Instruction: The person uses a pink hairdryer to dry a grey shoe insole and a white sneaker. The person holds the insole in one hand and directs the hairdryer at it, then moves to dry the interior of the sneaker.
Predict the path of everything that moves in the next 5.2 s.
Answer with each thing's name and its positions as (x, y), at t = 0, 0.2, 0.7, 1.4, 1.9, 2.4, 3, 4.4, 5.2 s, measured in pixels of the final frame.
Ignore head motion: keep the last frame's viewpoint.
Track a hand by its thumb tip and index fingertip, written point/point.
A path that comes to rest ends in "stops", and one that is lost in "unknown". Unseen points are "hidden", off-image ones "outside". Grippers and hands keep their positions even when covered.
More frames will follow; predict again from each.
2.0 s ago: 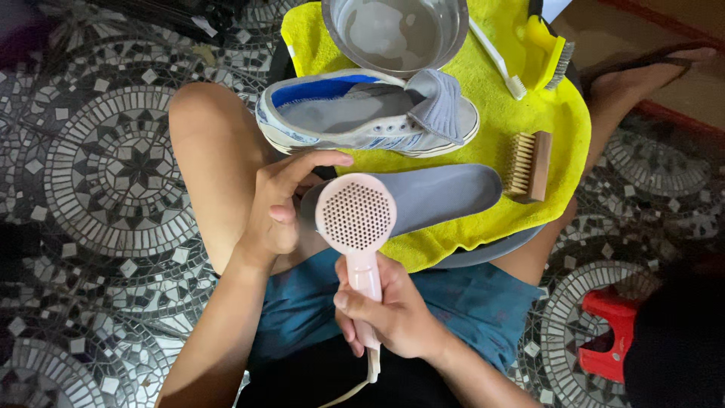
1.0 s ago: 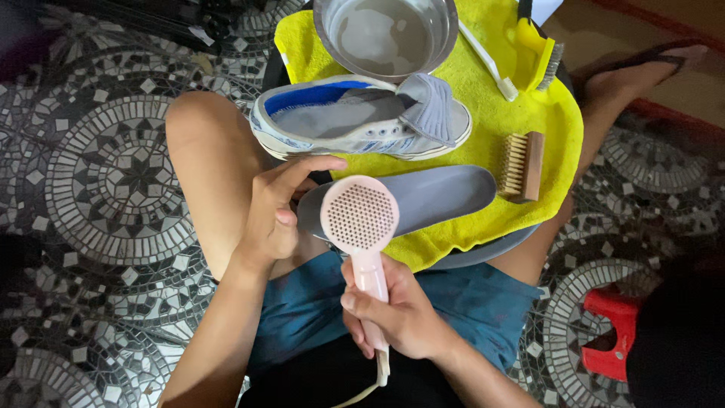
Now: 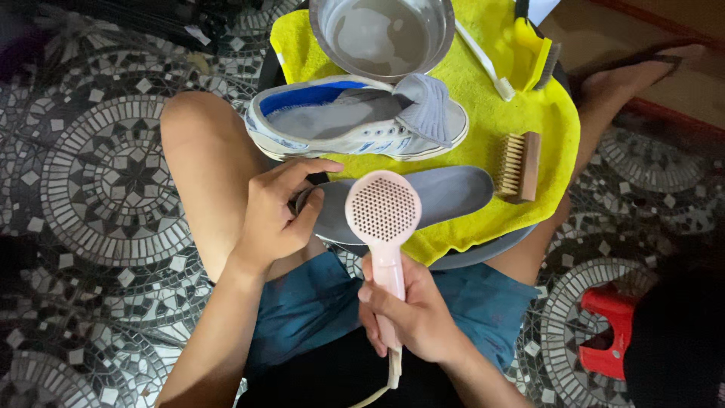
pink hairdryer: (384, 236) (401, 219) (434, 218) (459, 223) (458, 224) (466, 217) (442, 212) (411, 212) (414, 216)
left hand: (316, 190)/(340, 169) (315, 191)/(335, 171) (316, 190)/(338, 174) (318, 188)/(338, 175) (322, 188)/(344, 175) (323, 186)/(344, 174) (321, 185)/(338, 174) (320, 191)/(339, 186) (327, 196)/(343, 193)
right hand: (357, 291)/(367, 283) (369, 269)/(378, 260) (399, 266)/(406, 256) (423, 268)/(430, 261) (423, 265)/(429, 260) (431, 259)/(436, 253) (410, 261)/(423, 261) (379, 266)/(383, 252) (379, 266)/(388, 255)

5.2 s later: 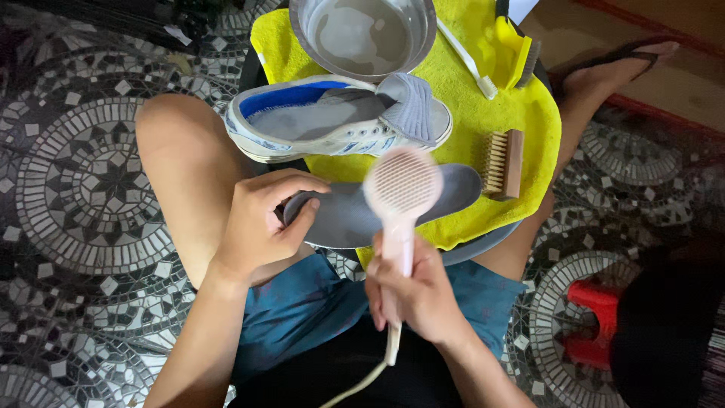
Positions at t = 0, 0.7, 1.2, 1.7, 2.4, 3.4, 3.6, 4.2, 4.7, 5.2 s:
pink hairdryer: (400, 216) (441, 210) (436, 218) (462, 210) (357, 229) (320, 222) (328, 224) (330, 223) (325, 206) (328, 229)
left hand: (313, 198)/(328, 194) (316, 200)/(326, 196) (339, 221)/(343, 207) (342, 254)/(352, 241) (318, 246)/(306, 230) (309, 250)/(285, 197) (308, 245)/(289, 198) (308, 238)/(282, 202) (302, 227)/(279, 202) (298, 228)/(271, 207)
right hand: (366, 267)/(375, 256) (406, 260)/(410, 245) (399, 264)/(405, 254) (425, 256)/(431, 245) (344, 296)/(350, 282) (309, 288)/(315, 277) (314, 289)/(325, 278) (313, 287)/(325, 277) (313, 274)/(316, 254) (313, 294)/(320, 281)

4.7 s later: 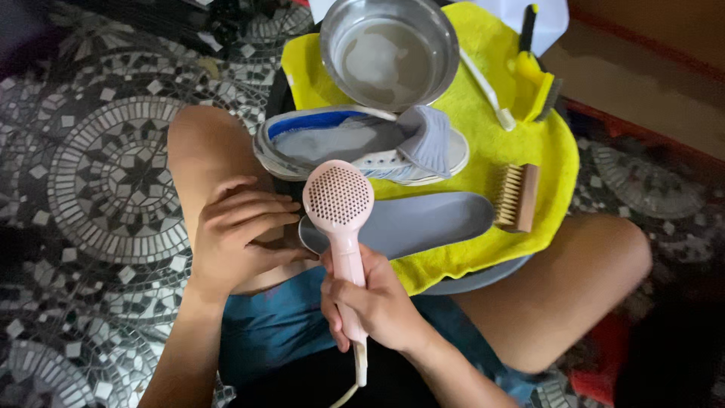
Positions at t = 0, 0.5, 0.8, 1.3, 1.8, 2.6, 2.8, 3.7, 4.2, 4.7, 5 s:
pink hairdryer: (341, 227) (342, 250) (349, 235) (352, 244) (340, 262) (337, 264) (332, 244) (369, 236) (403, 248) (466, 231) (450, 236)
left hand: (317, 244)/(297, 219) (313, 245)/(290, 223) (316, 247)/(285, 234) (316, 247)/(284, 234) (308, 243)/(289, 232) (295, 243)/(291, 230) (315, 244)/(293, 226) (316, 246)/(284, 235) (313, 245)/(316, 242) (299, 240)/(298, 250) (299, 241)/(299, 248)
right hand: (324, 292)/(328, 273) (323, 312)/(330, 299) (325, 294)/(334, 285) (322, 296)/(336, 293) (308, 314)/(324, 312) (307, 321)/(326, 315) (302, 299)/(314, 295) (333, 283)/(342, 276) (373, 314)/(397, 305) (427, 271)/(441, 278) (417, 273)/(430, 279)

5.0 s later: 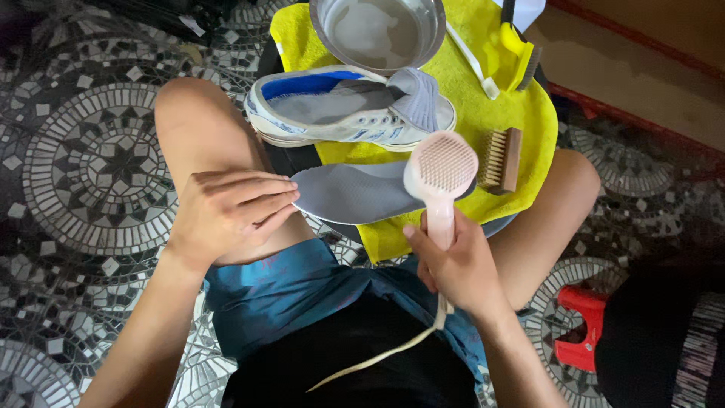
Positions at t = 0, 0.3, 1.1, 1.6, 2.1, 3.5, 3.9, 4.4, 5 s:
pink hairdryer: (439, 195) (445, 205) (450, 208) (437, 204) (446, 203) (417, 209) (416, 208) (420, 200) (432, 194)
left hand: (294, 199)/(293, 207) (292, 198)/(293, 207) (294, 197)/(292, 199) (319, 183)/(304, 190) (354, 219)/(360, 190) (397, 212)/(404, 128) (394, 212)/(394, 121) stops
right hand: (410, 232)/(422, 238) (411, 242)/(421, 245) (408, 236)/(432, 252) (396, 235)/(424, 249) (402, 232)/(428, 245) (384, 251)/(402, 254) (384, 251)/(403, 253) (389, 243)/(407, 241) (397, 242)/(413, 232)

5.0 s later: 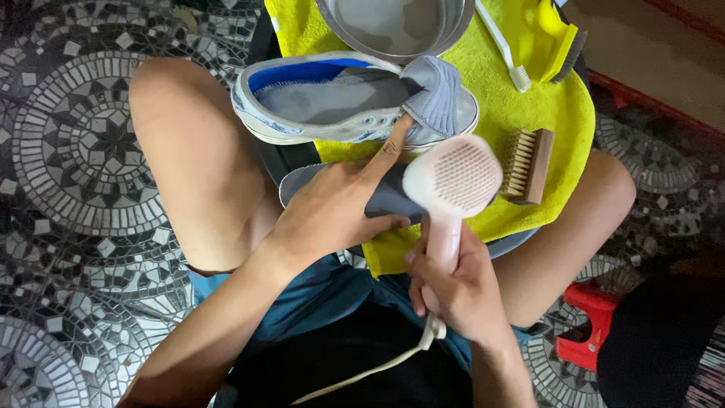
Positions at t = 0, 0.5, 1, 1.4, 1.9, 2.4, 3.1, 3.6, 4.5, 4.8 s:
pink hairdryer: (449, 205) (437, 210) (422, 219) (449, 200) (463, 197) (439, 217) (418, 214) (447, 200) (460, 197) (489, 210)
right hand: (406, 257)/(423, 247) (396, 257)/(416, 256) (390, 265)/(406, 259) (405, 247)/(425, 243) (415, 239)/(433, 242) (401, 266)/(424, 264) (396, 272)/(409, 261) (409, 252)/(425, 241) (417, 251)/(437, 242) (438, 248)/(459, 249)

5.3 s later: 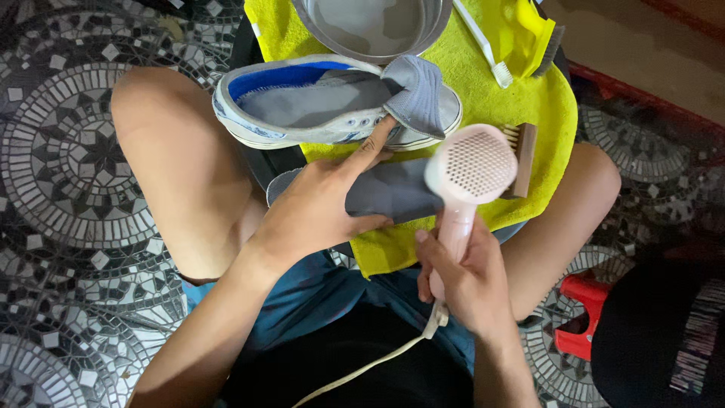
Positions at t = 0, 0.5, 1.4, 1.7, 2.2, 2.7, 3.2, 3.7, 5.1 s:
pink hairdryer: (463, 195) (460, 194) (456, 231) (436, 237) (359, 237) (358, 223) (335, 230) (329, 207) (481, 207)
left hand: (388, 228)/(393, 117) (388, 226)/(402, 146) (386, 214)/(392, 189) (297, 161)/(285, 176) (283, 169)/(258, 201) (279, 167)/(257, 201) (269, 163)/(246, 204) (268, 167)/(250, 200) (294, 177)/(269, 200)
right hand: (418, 235)/(435, 231) (413, 229)/(437, 234) (411, 274)/(434, 278) (396, 283)/(418, 287) (334, 293)/(359, 290) (323, 272)/(347, 274) (308, 296)/(333, 286) (301, 272)/(324, 258) (430, 239)/(453, 252)

